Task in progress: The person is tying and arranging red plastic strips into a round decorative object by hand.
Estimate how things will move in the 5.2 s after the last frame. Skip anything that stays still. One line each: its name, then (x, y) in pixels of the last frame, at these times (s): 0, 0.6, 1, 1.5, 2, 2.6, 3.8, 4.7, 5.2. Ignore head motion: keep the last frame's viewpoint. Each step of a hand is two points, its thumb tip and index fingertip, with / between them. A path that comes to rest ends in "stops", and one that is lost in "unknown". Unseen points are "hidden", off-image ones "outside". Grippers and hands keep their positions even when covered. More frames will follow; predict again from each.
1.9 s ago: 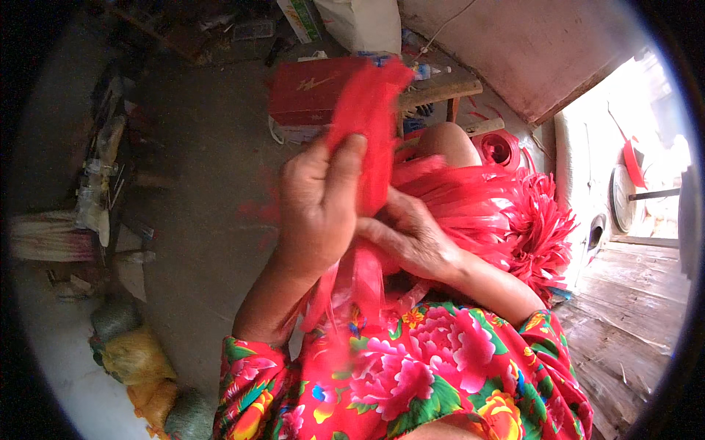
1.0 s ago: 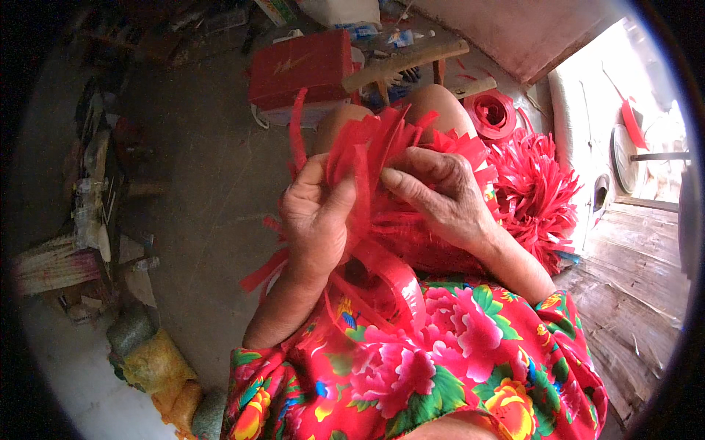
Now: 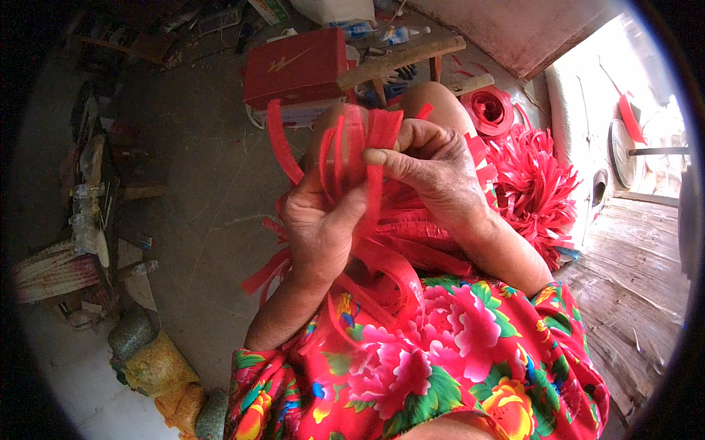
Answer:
left hand: (362, 185)/(353, 155) (355, 183)/(347, 152) (329, 178)/(325, 162) (340, 183)/(330, 168) (359, 186)/(340, 154) (332, 177)/(332, 162) stops
right hand: (370, 156)/(383, 164) (376, 155)/(372, 154) (410, 155)/(406, 134) (408, 360)/(395, 345) (369, 144)/(373, 146) (385, 135)/(387, 147) (369, 140)/(365, 137) (362, 148)/(369, 156) (367, 137)/(362, 139)

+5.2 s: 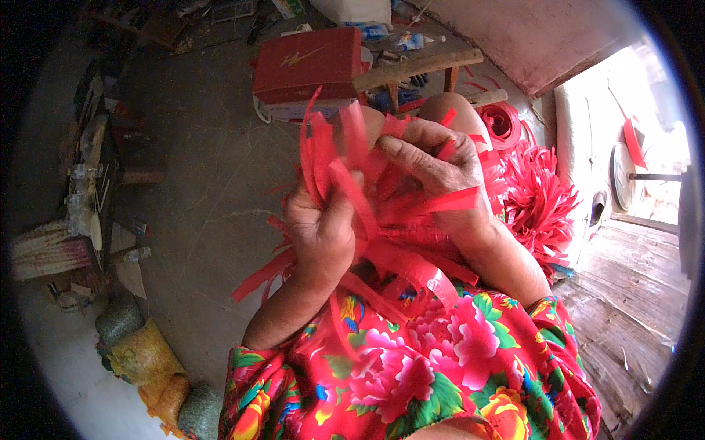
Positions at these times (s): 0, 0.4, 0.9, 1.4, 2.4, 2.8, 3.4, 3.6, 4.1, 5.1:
bundle of red plastic strips: (380, 214) (375, 220) (379, 219) (375, 220) (377, 220) (377, 221) (379, 226) (379, 225) (377, 232) (382, 221)
left hand: (348, 178)/(349, 169) (356, 179)/(359, 175) (347, 189)/(345, 158) (343, 173)/(348, 163) (359, 177)/(353, 157) (357, 179)/(351, 170) (365, 185)/(363, 157) (360, 184)/(356, 160) (371, 181)/(358, 161) (367, 184)/(366, 168)
right hand: (392, 144)/(385, 146) (406, 153)/(403, 132) (369, 162)/(376, 168) (374, 152)/(370, 154) (366, 161)/(383, 168) (365, 152)/(364, 155) (358, 174)/(367, 149) (377, 151)/(380, 135) (358, 177)/(367, 164) (365, 161)/(362, 164)

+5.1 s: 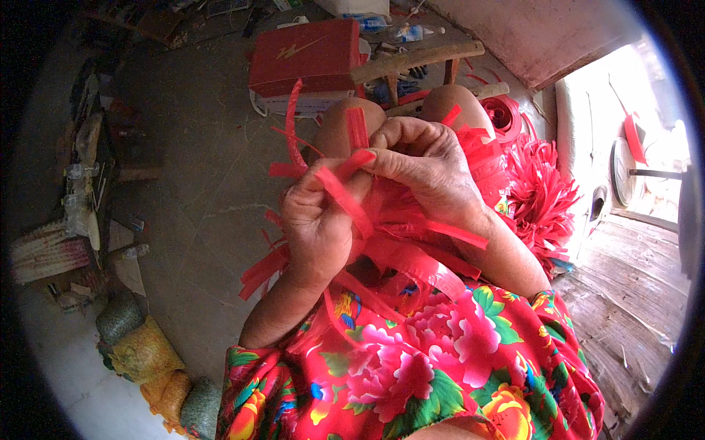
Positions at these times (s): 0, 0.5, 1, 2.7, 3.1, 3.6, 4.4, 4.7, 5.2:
left hand: (366, 179)/(365, 162) (370, 181)/(364, 161) (360, 174)/(357, 156) (349, 177)/(337, 147) (350, 174)/(340, 145) (353, 177)/(341, 144) (344, 178)/(334, 145) (339, 180)/(329, 158) (360, 183)/(343, 154)
right hand: (364, 156)/(361, 158) (361, 159)/(363, 163) (364, 157)/(372, 165) (375, 156)/(379, 160) (406, 188)/(413, 187) (383, 166)/(364, 152) (366, 167)/(363, 166) (369, 168)/(362, 167) (359, 165)/(367, 174)

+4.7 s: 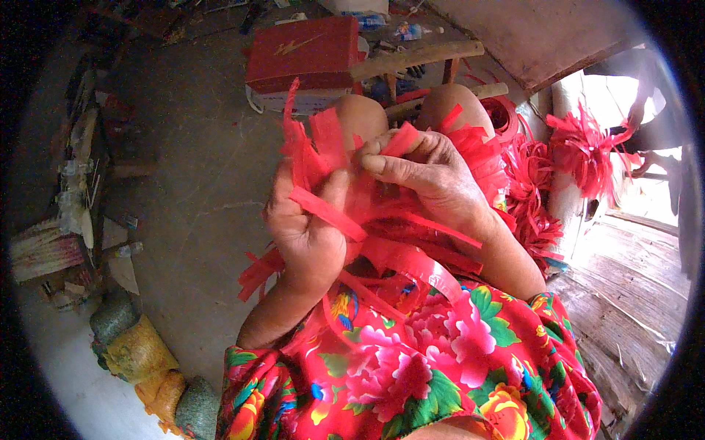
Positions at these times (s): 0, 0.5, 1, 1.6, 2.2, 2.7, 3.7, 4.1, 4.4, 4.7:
left hand: (340, 174)/(330, 151) (361, 178)/(344, 148) (355, 177)/(334, 146) (359, 176)/(348, 149) (348, 170)/(336, 136) (363, 168)/(343, 136) (346, 163)/(328, 132) (350, 160)/(333, 129) (349, 165)/(331, 136) (331, 164)/(326, 152)
right hand: (372, 162)/(364, 162) (361, 160)/(369, 169) (368, 157)/(362, 152) (362, 158)/(375, 163) (373, 149)/(368, 149) (363, 158)/(377, 160) (373, 153)/(375, 157) (375, 153)/(367, 149) (378, 137)/(374, 145) (390, 130)/(386, 141)

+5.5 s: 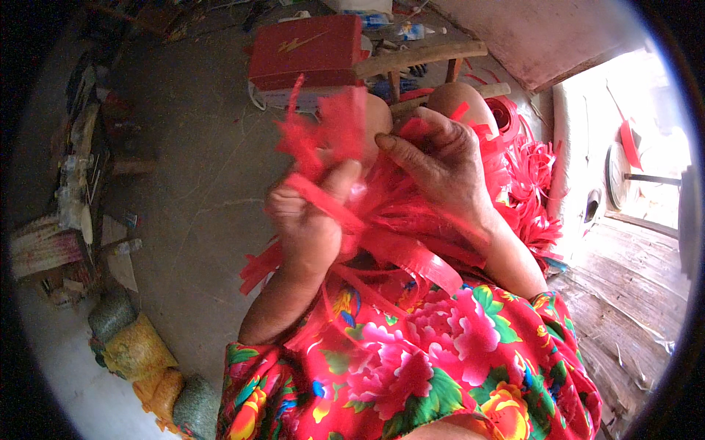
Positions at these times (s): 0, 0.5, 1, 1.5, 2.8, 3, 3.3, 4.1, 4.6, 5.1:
left hand: (351, 168)/(343, 159) (345, 168)/(348, 158) (351, 166)/(353, 154) (359, 172)/(361, 161) (350, 173)/(359, 163) (342, 173)/(353, 165) (342, 171)/(357, 160) (336, 168)/(338, 158) (314, 168)/(310, 157) (318, 167)/(313, 154)
right hand: (389, 148)/(394, 145) (372, 146)/(367, 140) (371, 137)/(359, 133) (373, 149)/(370, 127) (365, 132)/(358, 135) (363, 128)/(360, 132) (363, 127)/(355, 127) (369, 114)/(359, 123) (361, 146)/(351, 142) (358, 137)/(346, 132)

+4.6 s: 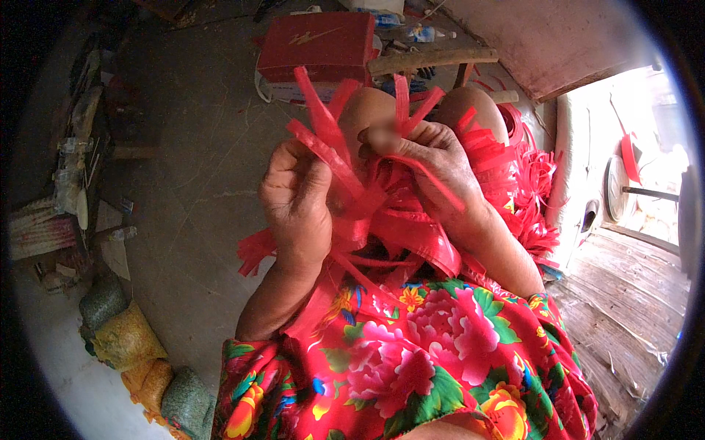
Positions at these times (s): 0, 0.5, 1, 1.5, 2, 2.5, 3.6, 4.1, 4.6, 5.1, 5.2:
bundle of red plastic strips: (379, 203) (376, 203) (376, 203) (369, 202) (374, 210) (364, 213) (367, 193) (372, 193) (371, 188) (375, 172) (374, 170)
left hand: (329, 159)/(327, 148) (335, 158)/(330, 145) (349, 165)/(340, 140) (319, 157)/(315, 145) (242, 161)/(260, 138) (234, 175)/(233, 152) (232, 189)/(227, 163) (321, 214)/(307, 184) (328, 162)/(308, 142) (335, 169)/(305, 145) (330, 169)/(301, 144)
right hand: (379, 140)/(368, 136) (377, 131)/(364, 126) (367, 144)/(371, 141) (387, 144)/(392, 134) (459, 126)/(460, 105) (419, 217)/(412, 215) (401, 155)/(394, 155) (417, 159)/(408, 158) (427, 194)/(434, 156) (383, 173)/(382, 155) (387, 171)/(383, 156)

